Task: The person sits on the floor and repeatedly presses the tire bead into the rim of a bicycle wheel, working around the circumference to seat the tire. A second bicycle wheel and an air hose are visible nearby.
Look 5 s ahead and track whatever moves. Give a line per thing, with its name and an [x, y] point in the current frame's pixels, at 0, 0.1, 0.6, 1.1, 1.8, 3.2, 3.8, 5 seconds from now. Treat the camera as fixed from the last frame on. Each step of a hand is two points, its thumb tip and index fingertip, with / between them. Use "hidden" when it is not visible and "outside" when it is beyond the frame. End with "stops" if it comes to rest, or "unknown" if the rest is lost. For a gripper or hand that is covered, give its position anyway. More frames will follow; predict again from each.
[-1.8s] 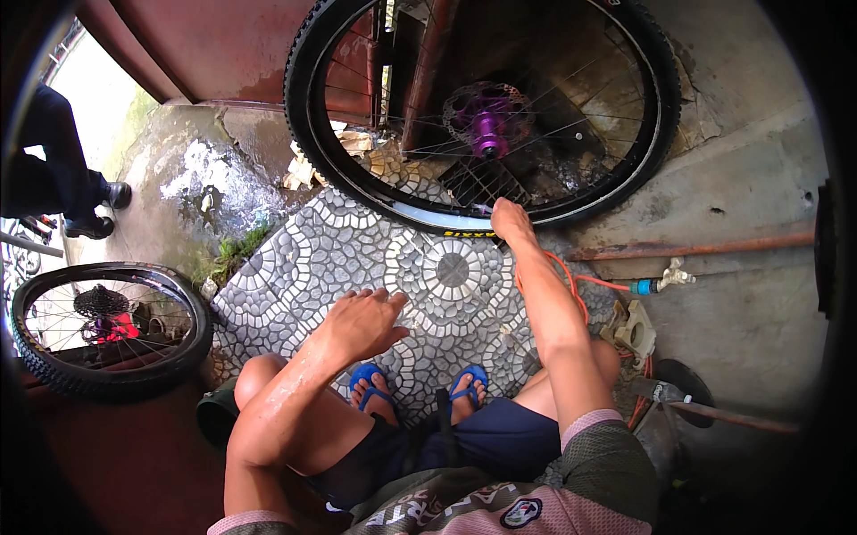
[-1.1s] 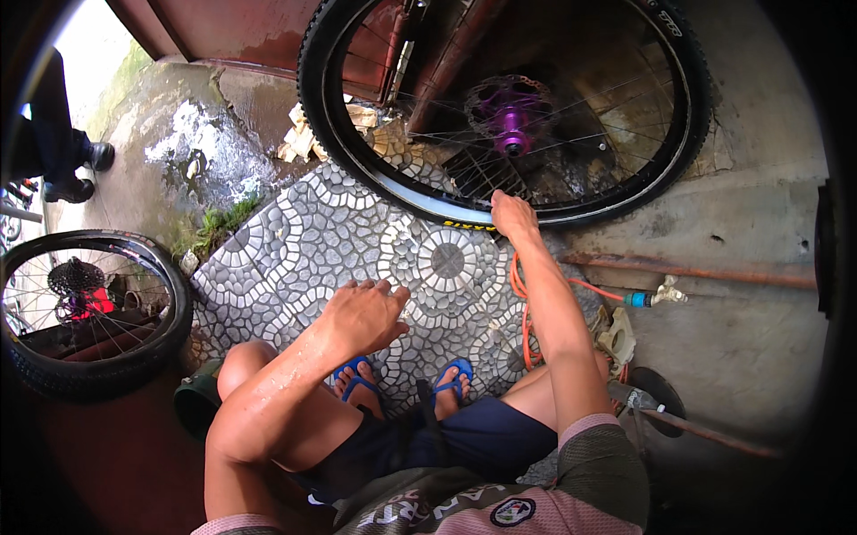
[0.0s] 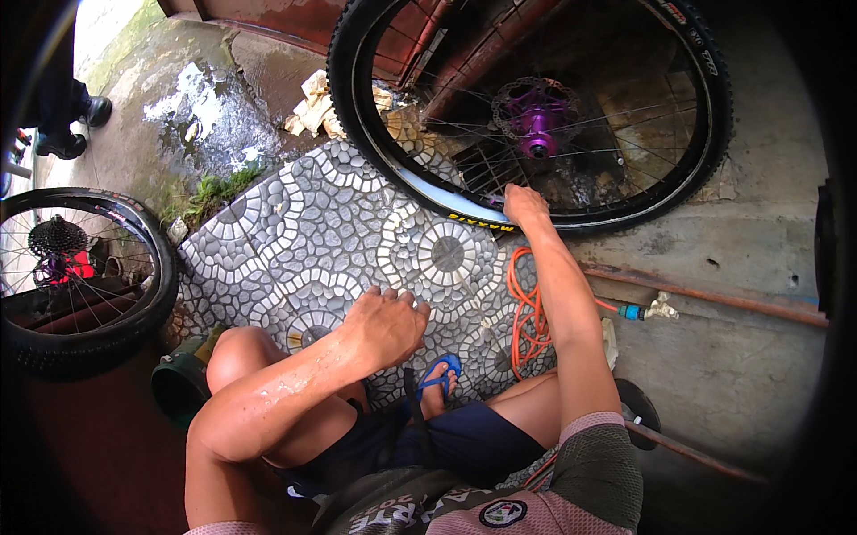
thin orange hose: [526, 308] [527, 308] [527, 309] [520, 305] [534, 297] [528, 304] [532, 306] [548, 292]
left hand: [418, 344]/[411, 315] [418, 345]/[411, 316] [418, 346]/[410, 317] [417, 343]/[408, 316] [415, 342]/[406, 312] [427, 328]/[416, 299] [396, 251]/[374, 237] [396, 160]/[381, 157]
right hand: [514, 200]/[511, 196] [512, 198]/[511, 195] [510, 195]/[511, 195] [494, 207]/[490, 202] [460, 216]/[462, 218] [385, 151]/[386, 154] [408, 195]/[409, 198] [493, 234]/[491, 235]

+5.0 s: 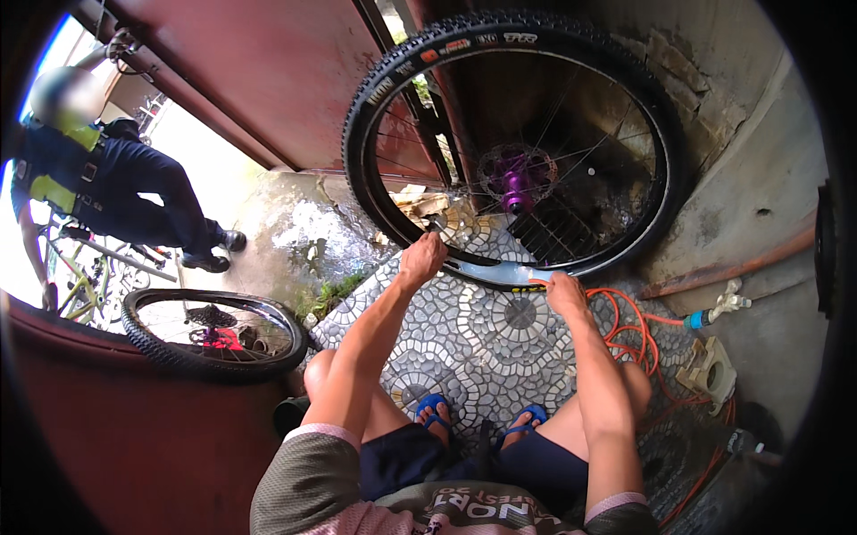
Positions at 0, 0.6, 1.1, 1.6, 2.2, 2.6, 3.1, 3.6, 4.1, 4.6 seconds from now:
bicycle wheel with black tire and purple hub: [516, 163] [516, 163] [516, 163] [516, 166] [515, 187] [513, 191] stops
thin orange hose: [620, 325] [631, 327] [634, 331] [633, 321] [641, 345] [604, 337] [579, 317] [580, 299] [564, 296] [562, 282]
left hand: [445, 246]/[436, 246] [353, 274]/[349, 264] [358, 178]/[321, 156] [378, 158]/[338, 125] [350, 163]/[337, 117] [349, 164]/[352, 140] [355, 178]/[337, 144] [345, 169]/[350, 168] [338, 169]/[347, 179] [344, 161]/[357, 173]
right hand: [551, 283]/[552, 285] [533, 282]/[532, 272] [498, 271]/[494, 261] [535, 282]/[531, 273] [465, 202]/[452, 174] [399, 160]/[395, 137] [383, 156]/[378, 144] [398, 133]/[389, 129] [376, 151]/[380, 147] [366, 169]/[375, 169]

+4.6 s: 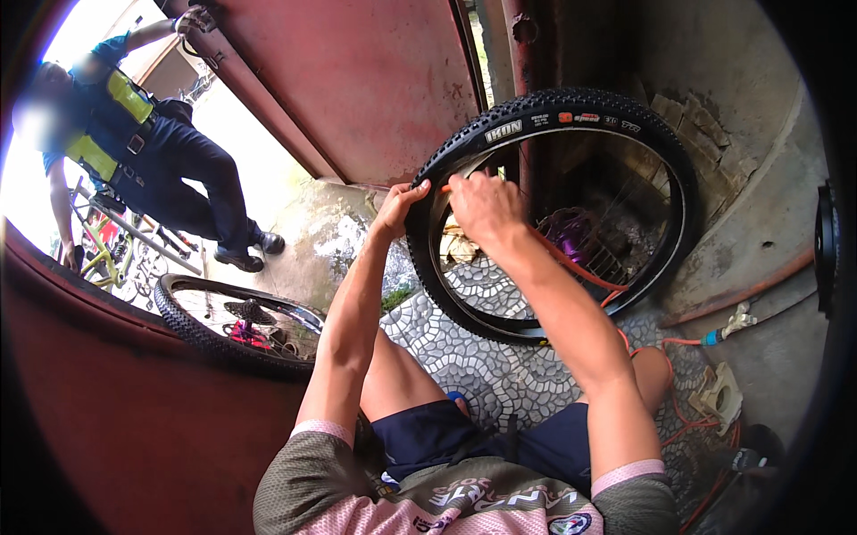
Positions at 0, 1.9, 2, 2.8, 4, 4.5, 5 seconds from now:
bicycle wheel with black tire and purple hub: [560, 225] [541, 233] [545, 231] [538, 226] [550, 201] [531, 183] [535, 182]
thin orange hose: [613, 297] [636, 331] [639, 331] [629, 323] [617, 333] stops
left hand: [426, 180]/[434, 193] [418, 200]/[414, 189] [418, 199]/[414, 187] [412, 214]/[402, 210] [514, 79]/[520, 57] [550, 87]/[568, 55] [496, 244]/[488, 217]
right hand: [459, 190]/[464, 191] [548, 325]/[545, 316] [548, 324]/[544, 314] [519, 318]/[515, 307] [534, 316]/[532, 307] [530, 316]/[527, 306] [527, 317]/[524, 308]

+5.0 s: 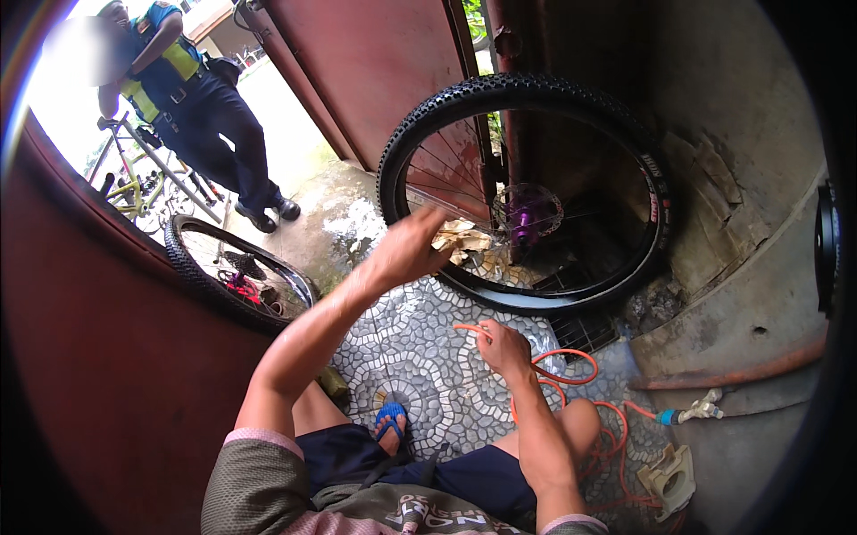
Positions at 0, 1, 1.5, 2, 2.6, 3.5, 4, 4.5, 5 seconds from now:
bicycle wheel with black tire and purple hub: [525, 205] [525, 205] [525, 205] [525, 205] [525, 205] [525, 205] [525, 205] [543, 206] [551, 214]
thin orange hose: [569, 379] [583, 379] [575, 372] [574, 355] [559, 359] [547, 382] [565, 394] [549, 367] [558, 350]
left hand: [451, 250]/[449, 223] [355, 297]/[349, 283] [303, 439]/[303, 432] [317, 396]/[309, 398] [427, 382]/[413, 367] [247, 170]/[282, 118] [424, 310]/[427, 291] [436, 254]/[420, 260] [446, 275]/[438, 272]
right hand: [481, 333]/[483, 324] [503, 307]/[511, 292] [505, 314]/[513, 298] [503, 306]/[509, 291] [513, 309]/[516, 295] [527, 330]/[533, 318] [529, 339]/[533, 328] [500, 309]/[504, 299] [470, 287]/[475, 279]

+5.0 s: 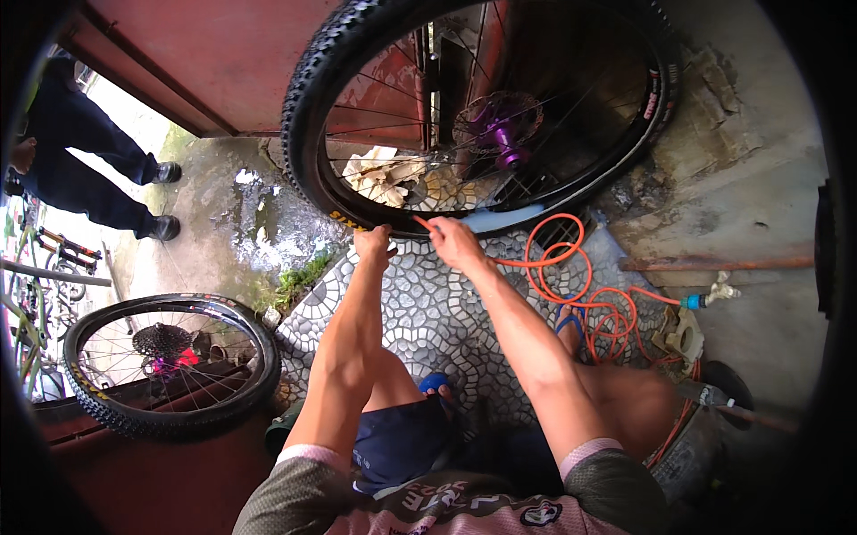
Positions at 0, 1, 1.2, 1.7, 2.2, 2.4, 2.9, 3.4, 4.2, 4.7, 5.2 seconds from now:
bicycle wheel with black tire and purple hub: [489, 115] [472, 125] [471, 121] [473, 123] [480, 119] [478, 118] [492, 117] stops
thin orange hose: [562, 267] [569, 264] [560, 258] [560, 258] [559, 263] [553, 259] [552, 262] [557, 264] [556, 256] [560, 254] [547, 257]
left hand: [388, 225]/[375, 224] [344, 241]/[341, 223] [344, 237]/[337, 220] [343, 236]/[345, 220] [345, 222]/[352, 213] [339, 219]/[351, 214] [341, 210]/[358, 212] [336, 206]/[358, 210] [326, 203]/[349, 208] [329, 202]/[345, 202] [332, 203]/[324, 203]
right hand: [432, 231]/[433, 219] [460, 234]/[466, 238] [391, 234]/[396, 239] [377, 231]/[379, 236] [383, 228]/[383, 231] [365, 221]/[367, 229] [368, 219]/[369, 219] [388, 222]/[389, 222] [362, 214]/[367, 219] [366, 219]/[375, 222] [326, 204]/[329, 195]

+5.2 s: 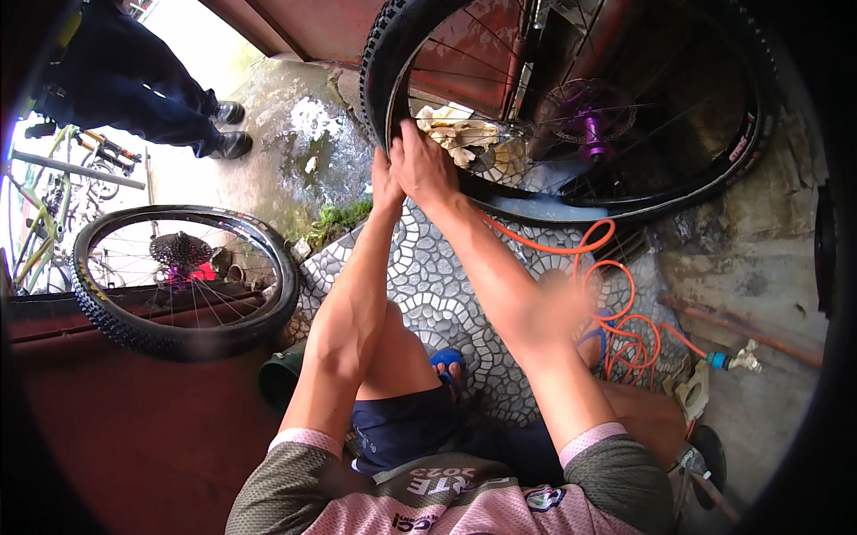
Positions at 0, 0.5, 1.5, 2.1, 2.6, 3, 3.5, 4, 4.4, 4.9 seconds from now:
bicycle wheel with black tire and purple hub: [576, 103] [580, 101] [576, 106] [579, 105] [580, 99] [575, 102] [579, 104] [575, 102] [573, 109] [553, 119]
thin orange hose: [604, 265] [602, 270] [599, 267] [601, 267] [606, 271] [607, 268] [613, 269] [607, 266] [599, 278] [601, 295]
left hand: [396, 147]/[387, 146] [405, 159]/[391, 125] [400, 151]/[395, 126] [397, 159]/[392, 125] [397, 160]/[391, 125] [396, 162]/[388, 124] [398, 164]/[390, 123] [397, 163]/[385, 124] [382, 135]/[341, 86] [350, 154]/[347, 104]
right hand: [390, 145]/[395, 137] [405, 150]/[409, 155] [402, 164]/[407, 166] [402, 157]/[406, 159] [401, 155]/[406, 162] [400, 153]/[404, 160] [418, 174]/[419, 176] [411, 169]/[409, 169] [396, 165]/[406, 167] [371, 143]/[365, 137]

